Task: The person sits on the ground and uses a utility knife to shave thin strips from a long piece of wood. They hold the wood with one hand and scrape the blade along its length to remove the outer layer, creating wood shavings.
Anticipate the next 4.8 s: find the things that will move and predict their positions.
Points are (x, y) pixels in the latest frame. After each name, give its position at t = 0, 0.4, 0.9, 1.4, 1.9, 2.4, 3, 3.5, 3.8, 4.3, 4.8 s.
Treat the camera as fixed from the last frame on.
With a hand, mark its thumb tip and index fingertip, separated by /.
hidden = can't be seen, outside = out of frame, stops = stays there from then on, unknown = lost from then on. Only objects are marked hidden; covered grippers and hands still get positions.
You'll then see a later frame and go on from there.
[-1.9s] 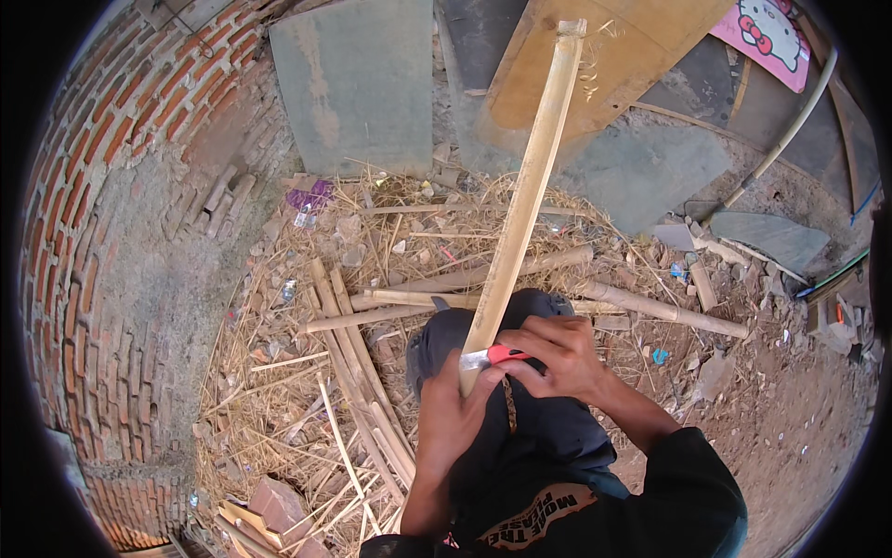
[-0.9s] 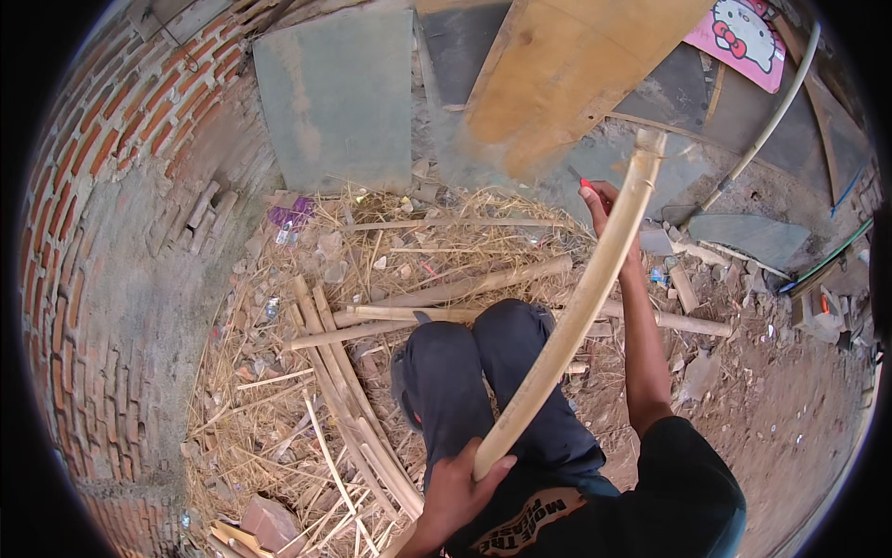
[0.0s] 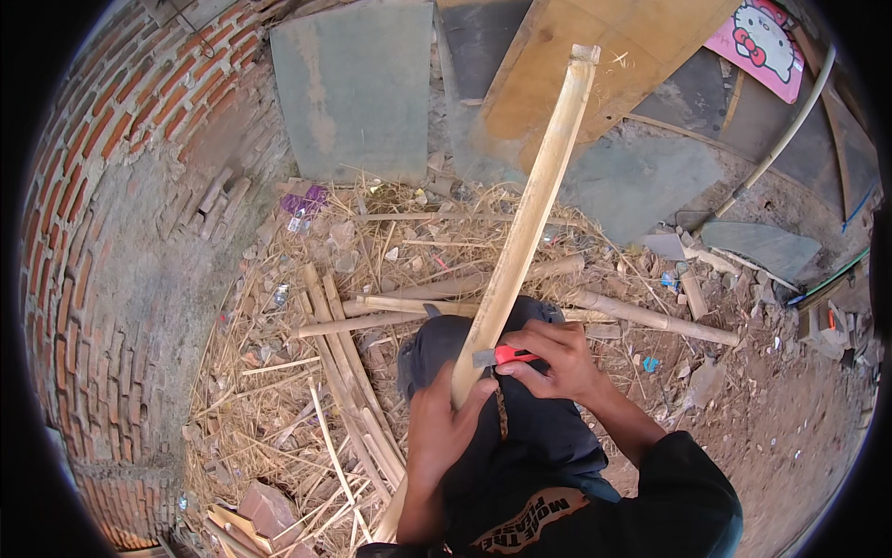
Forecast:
long split bamboo strip: (493, 310) (503, 332) (487, 314) (488, 313) (484, 315) (506, 335) (491, 349) (467, 348) (476, 322) (482, 316) (481, 329)
red utility knife: (507, 354) (572, 259) (518, 337) (497, 360) (493, 360) (574, 250) (582, 201) (560, 242) (502, 348) (497, 355) (514, 323)
left hand: (491, 380)/(471, 368) (491, 402)/(469, 397) (480, 387)/(465, 385) (478, 376)/(473, 365) (474, 379)/(465, 372) (486, 409)/(468, 414) (470, 429)/(452, 431) (465, 409)/(440, 414) (477, 386)/(451, 389) (483, 377)/(453, 374) (476, 392)/(451, 397)
right hand: (500, 368)/(506, 345) (555, 271)/(561, 258) (509, 348)/(514, 330) (488, 372)/(491, 352) (484, 373)/(489, 348) (549, 272)/(554, 263) (573, 205)/(578, 201) (562, 244)/(549, 249) (494, 359)/(501, 339) (488, 367)/(492, 347) (505, 334)/(509, 317)

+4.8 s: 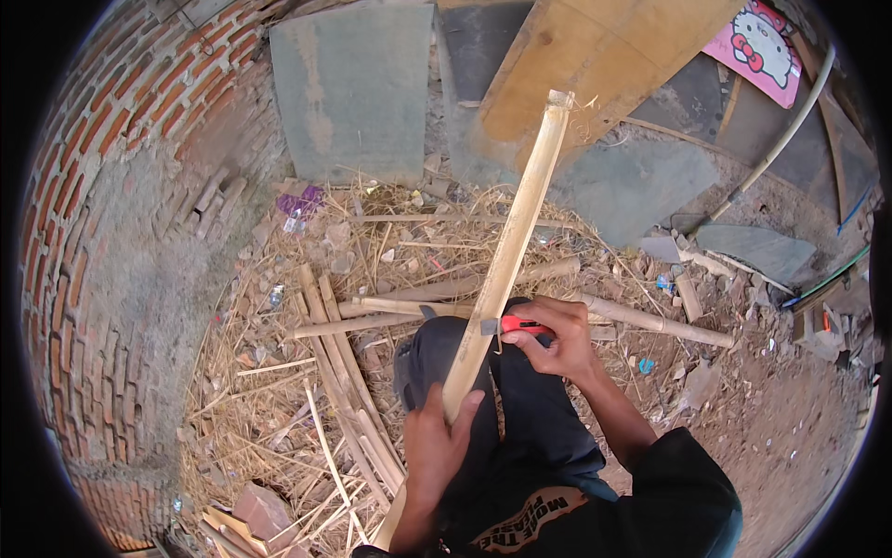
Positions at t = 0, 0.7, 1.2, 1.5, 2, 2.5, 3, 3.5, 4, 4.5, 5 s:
long split bamboo strip: (481, 329) (483, 367) (416, 338) (407, 311) (546, 355) (422, 310) (458, 290) (478, 298) (478, 309) (448, 296) (468, 280)
red utility knife: (514, 324) (565, 202) (527, 265) (503, 257) (487, 280) (529, 255) (504, 209) (613, 139) (603, 145) (597, 159) (478, 336)
left hand: (476, 393)/(450, 398) (472, 436)/(451, 440) (423, 399)/(397, 414) (427, 359)/(399, 374) (565, 363)/(527, 351) (443, 317)/(420, 320) (479, 308)/(448, 307) (396, 450)/(340, 387) (476, 386)/(462, 348) (471, 352)/(461, 336) (474, 350)/(455, 342)
right hand: (505, 334)/(510, 317) (561, 203)/(559, 208) (525, 272)/(513, 278) (500, 275)/(497, 255) (503, 287)/(499, 277) (526, 263)/(535, 254) (483, 207)/(486, 241) (592, 120)/(588, 138) (585, 124)/(568, 145) (600, 167)/(578, 176) (481, 351)/(473, 322)

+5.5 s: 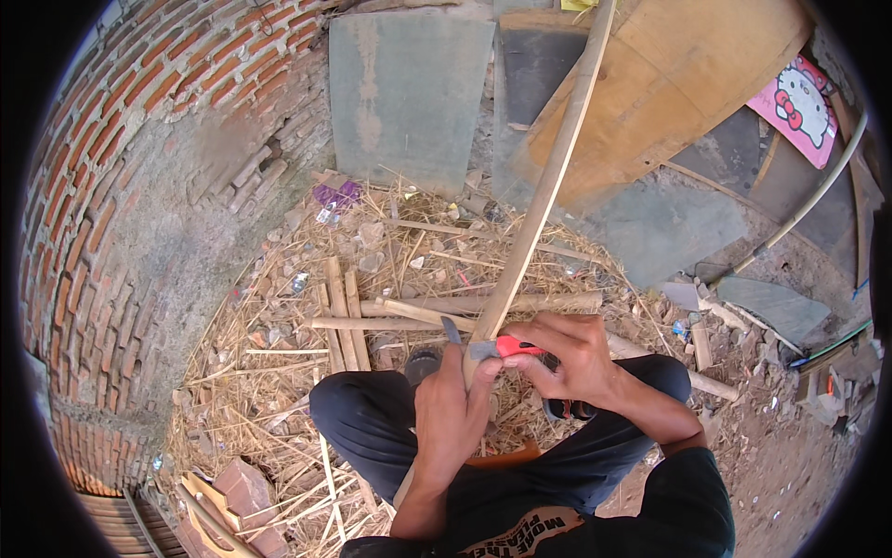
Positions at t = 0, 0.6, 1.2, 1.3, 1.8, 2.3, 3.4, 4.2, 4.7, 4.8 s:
long split bamboo strip: (507, 286) (505, 287) (505, 285) (518, 296) (514, 300) (523, 311) (523, 312) (516, 344) (533, 389) (523, 386)
red utility knife: (510, 346) (510, 343) (512, 339) (609, 214) (622, 259) (509, 375) (531, 345) (600, 197) (651, 182) (658, 194)
left hand: (497, 357)/(474, 358) (491, 357)/(471, 357) (490, 366)/(469, 366) (492, 390)/(474, 395) (483, 383)/(467, 393) (493, 384)/(484, 385) (478, 400)/(475, 412) (455, 454)/(451, 461) (450, 493)/(451, 490) (444, 487)/(440, 495)
right hand: (509, 361)/(509, 335) (508, 356)/(508, 330) (522, 326)/(525, 302) (596, 229)/(598, 222) (620, 266)/(606, 263) (498, 389)/(508, 362) (523, 355)/(531, 333) (590, 198)/(595, 197) (649, 174)/(645, 186) (656, 189)/(650, 204)

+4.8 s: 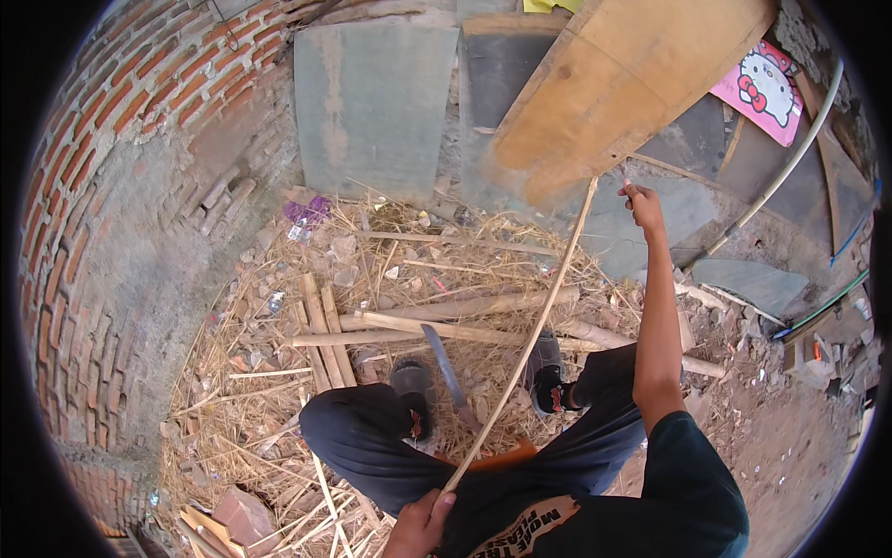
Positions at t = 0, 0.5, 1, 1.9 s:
long split bamboo strip: (513, 384) (456, 333) (495, 319) (496, 334)
red utility knife: (627, 186) (540, 304) (488, 382) (551, 278)
left hand: (448, 492)/(444, 501) (446, 395)/(432, 410) (482, 387)/(467, 392) (475, 412)/(454, 424)
right hand: (625, 181)/(620, 196) (537, 309)/(540, 296) (484, 394)/(487, 371) (536, 289)/(540, 277)

